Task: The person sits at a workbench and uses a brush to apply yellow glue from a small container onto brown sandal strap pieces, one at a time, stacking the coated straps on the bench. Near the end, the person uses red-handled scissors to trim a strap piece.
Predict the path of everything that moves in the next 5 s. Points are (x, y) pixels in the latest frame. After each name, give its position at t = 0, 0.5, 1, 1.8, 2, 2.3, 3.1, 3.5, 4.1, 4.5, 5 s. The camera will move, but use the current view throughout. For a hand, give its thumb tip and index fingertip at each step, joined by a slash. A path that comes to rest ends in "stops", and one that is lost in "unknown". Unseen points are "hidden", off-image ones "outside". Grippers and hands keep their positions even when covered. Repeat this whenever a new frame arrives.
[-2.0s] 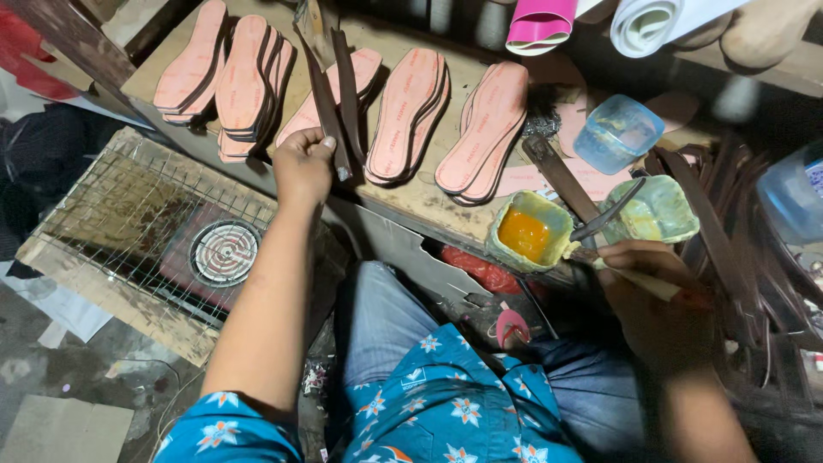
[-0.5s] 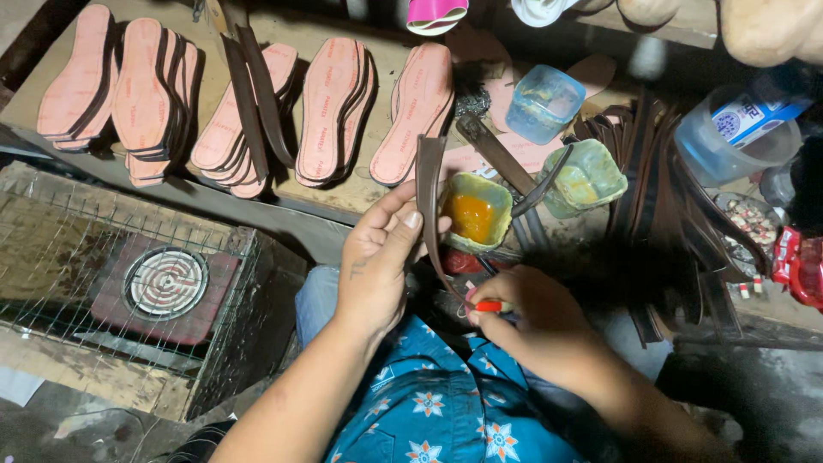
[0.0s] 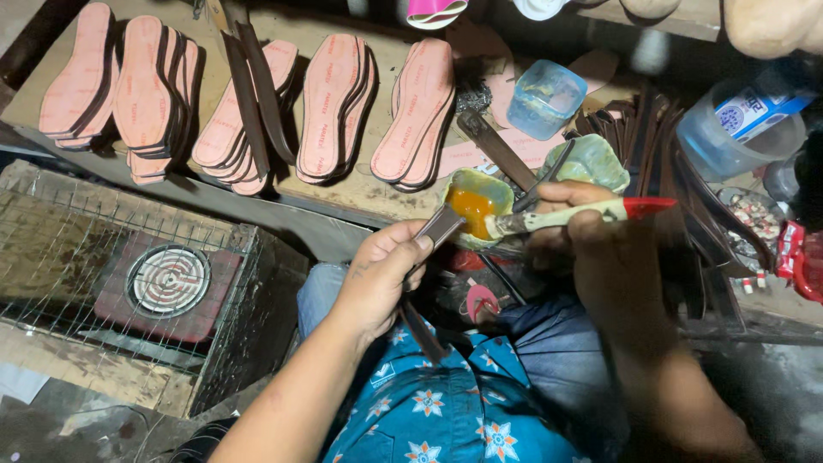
red-tipped glue brush: (579, 215) (563, 211) (548, 165) (553, 177) (551, 195) (542, 191) (531, 207) (585, 231) (610, 203) (611, 206) (625, 195)
brown sandal strap: (409, 277) (421, 267) (398, 242) (348, 202) (345, 166) (354, 158) (333, 156) (271, 131) (262, 138) (302, 140) (306, 169)
left hand: (428, 242)/(447, 228) (442, 235)/(463, 216) (406, 183)/(419, 174) (415, 212)/(418, 210) (418, 169)/(422, 174) (441, 162)/(442, 165) (402, 175)/(395, 168) (313, 159)/(303, 140) (273, 147)/(263, 133) (316, 168)/(307, 151) (396, 223)/(395, 212)
right hand: (576, 213)/(546, 196) (536, 214)/(543, 203) (533, 171)/(536, 164) (535, 183)/(540, 173) (525, 209)/(536, 191) (526, 206)/(531, 188) (514, 215)/(521, 205) (560, 232)/(562, 226) (573, 202)/(568, 202) (592, 218)/(625, 209) (607, 205)/(631, 200)

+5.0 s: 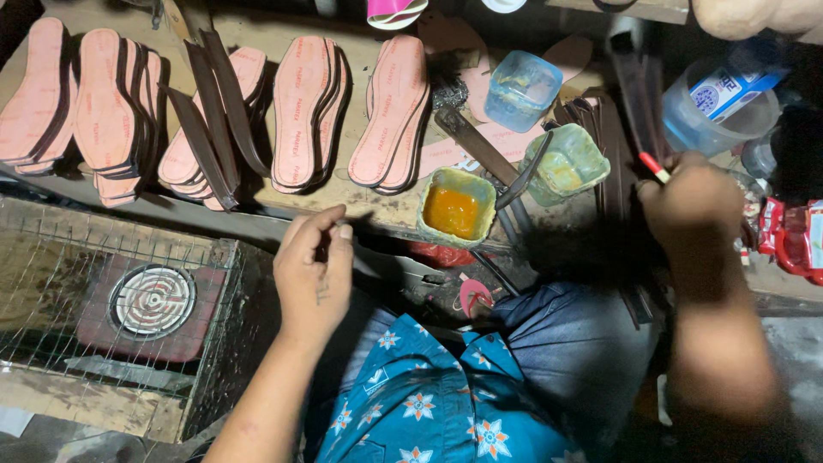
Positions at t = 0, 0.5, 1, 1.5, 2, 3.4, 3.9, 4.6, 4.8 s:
red-tipped glue brush: (657, 168) (488, 298) (496, 221) (520, 213) (477, 204) (484, 247) (453, 278) (516, 227) (474, 248)
brown sandal strap: (647, 109) (386, 285) (387, 303) (388, 297) (404, 292) (389, 284) (409, 282) (301, 205) (283, 204)
brown sandal strap: (633, 103) (370, 276) (372, 286) (378, 285) (397, 278) (381, 275) (383, 272) (340, 268) (328, 260)
left hand: (342, 230)/(340, 214) (367, 241)/(381, 206) (395, 268)/(396, 261) (406, 261)/(409, 263) (422, 255)/(427, 250) (406, 254)/(417, 248) (405, 252)/(417, 242) (373, 245)/(376, 249) (350, 224)/(354, 237)
right hand: (632, 184)/(665, 175) (464, 324)/(458, 307) (479, 235)/(485, 219) (502, 222)/(508, 209) (468, 214)/(477, 199) (475, 250)/(480, 236) (434, 289)/(433, 273) (528, 229)/(503, 202) (469, 257)/(482, 248)

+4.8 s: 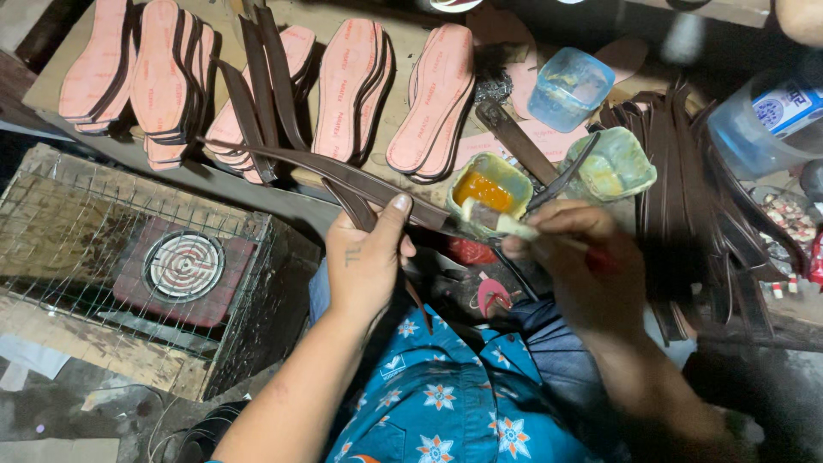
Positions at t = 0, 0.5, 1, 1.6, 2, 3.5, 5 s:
red-tipped glue brush: (538, 237) (521, 242) (552, 230) (548, 240) (549, 226) (589, 211) (544, 247)
brown sandal strap: (337, 171) (338, 174) (348, 115) (320, 84) (311, 110) stops
brown sandal strap: (375, 234) (384, 238) (325, 164) (300, 138) (368, 230) (373, 279) (247, 170)
left hand: (403, 200)/(404, 214) (406, 198)/(409, 210) (362, 144)/(354, 135) (328, 93)/(303, 95) (365, 183)/(369, 191) (394, 328)/(408, 328) (290, 210)/(265, 194)
right hand: (532, 245)/(546, 237) (510, 244)/(530, 240) (560, 230)/(569, 226) (548, 247)/(557, 235) (559, 225)/(551, 218) (560, 211)/(568, 195) (529, 245)/(528, 239)

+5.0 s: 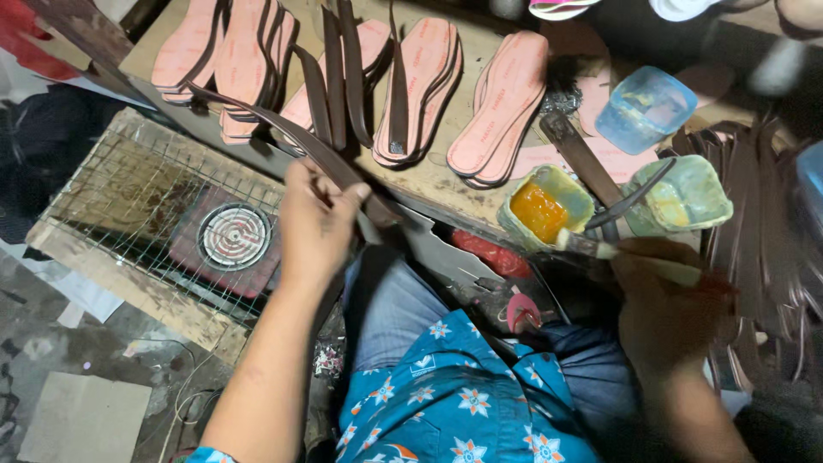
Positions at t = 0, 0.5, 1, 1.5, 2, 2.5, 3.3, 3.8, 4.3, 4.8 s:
red-tipped glue brush: (643, 264) (637, 289) (788, 248) (750, 244) (639, 310) (609, 224) (599, 210) (545, 230) (541, 237) (516, 230)
brown sandal strap: (309, 144) (293, 113) (278, 115) (257, 95) stops
brown sandal strap: hidden hidden hidden hidden hidden hidden (410, 232) (426, 249) (409, 235) (473, 226)
bunch of brown sandal straps: hidden hidden hidden (774, 194) (569, 178) (374, 240) (392, 257) (414, 276) (402, 258) (420, 232)
left hand: (363, 182)/(339, 160) (306, 118)/(306, 98) (298, 101)/(292, 77) (292, 157)/(277, 127) (481, 259)/(476, 194) (370, 181)/(403, 168) (429, 183)/(431, 192) (457, 215)/(458, 224) (430, 185)/(439, 187) (459, 234)/(459, 240)
right hand: (624, 258)/(623, 252) (617, 287)/(612, 277) (752, 244)/(759, 233) (724, 253)/(776, 259) (605, 290)/(622, 274) (594, 217)/(584, 191) (565, 214)/(587, 195) (532, 241)/(530, 223) (520, 235)/(525, 222) (472, 231)/(486, 257)

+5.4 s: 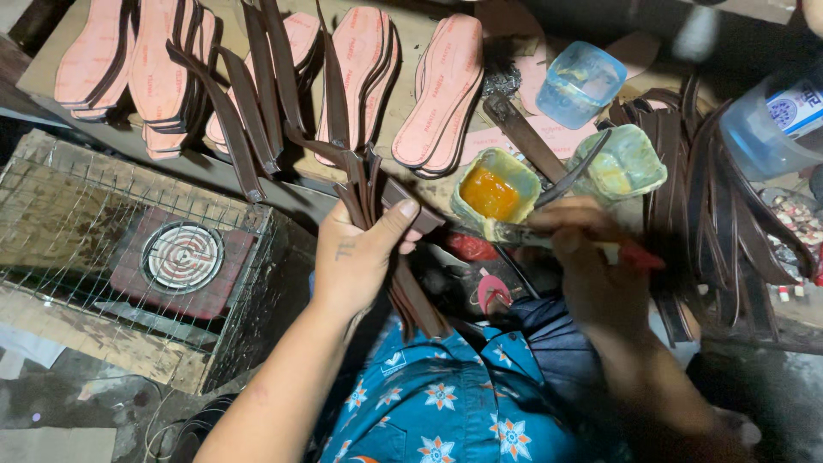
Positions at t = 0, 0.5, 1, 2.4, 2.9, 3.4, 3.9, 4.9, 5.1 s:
red-tipped glue brush: (572, 243) (526, 259) (528, 272) (565, 269) (513, 188) (504, 180) (587, 230) (507, 214) (517, 247)
brown sandal strap: (366, 174) (351, 171) (353, 171) (125, 60) stops
brown sandal strap: hidden hidden hidden hidden hidden (302, 305) (393, 309) (380, 301) (381, 291)
bunch of brown sandal straps: (383, 251) (403, 253) (388, 253) (122, 160) (62, 138) (303, 285) (387, 303) (376, 280) (364, 263)
left hand: (409, 204)/(405, 209) (436, 211)/(427, 220) (421, 210)/(415, 220) (149, 67)/(143, 69) outside (310, 220)/(326, 226) (420, 226)/(436, 230) (423, 209)/(438, 209) (405, 194)/(415, 188)
right hand: (564, 235)/(541, 218) (513, 255)/(514, 244) (504, 259)/(508, 246) (528, 262)/(528, 247) (502, 201)/(508, 185) (494, 193)/(496, 180) (566, 234)/(575, 221) (494, 213)/(501, 201) (502, 226)/(499, 211)

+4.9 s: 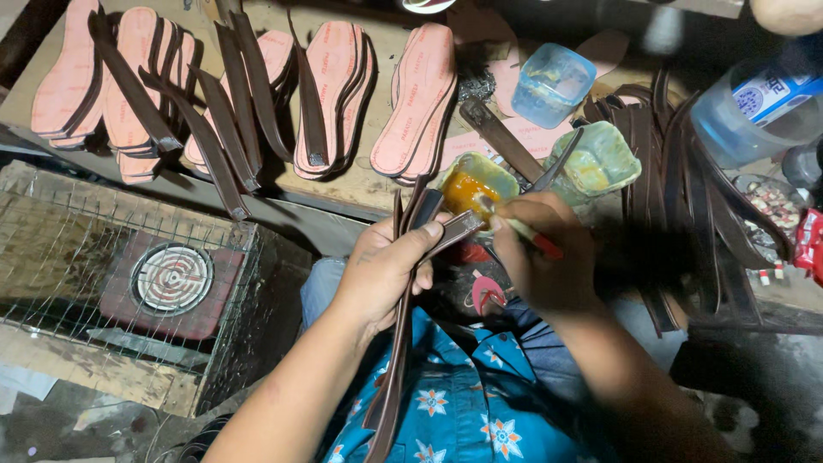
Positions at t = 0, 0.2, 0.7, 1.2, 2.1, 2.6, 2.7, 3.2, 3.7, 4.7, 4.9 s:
red-tipped glue brush: (517, 226) (529, 257) (560, 225) (534, 264) (497, 287) (540, 276) (542, 277) (553, 266) (491, 213) (552, 230) (557, 226)
brown sandal strap: (401, 315) (402, 306) (493, 252) (314, 151) (330, 175) (349, 128) (357, 108) (349, 81) (353, 99) stops
bunch of brown sandal straps: (396, 296) (385, 281) (439, 303) (372, 273) (379, 274) (362, 234) (362, 220) (365, 192) (385, 314) (402, 309) (403, 310)
left hand: (436, 226)/(449, 224) (420, 213)/(427, 207) (479, 305)/(479, 292) (394, 225)/(394, 226) (390, 213)/(392, 204) (393, 168)/(390, 155) (396, 136)/(394, 129) (396, 83)/(376, 95) (407, 214)/(425, 225) (432, 233)/(443, 237) (426, 238)/(440, 232)
right hand: (504, 226)/(510, 215) (513, 238)/(509, 224) (515, 229)/(523, 240) (504, 268)/(495, 245) (476, 290)/(479, 281) (521, 273)/(523, 265) (522, 276)/(523, 266) (534, 270)/(539, 251) (483, 229)/(485, 214) (526, 233)/(533, 221) (530, 228)/(541, 214)

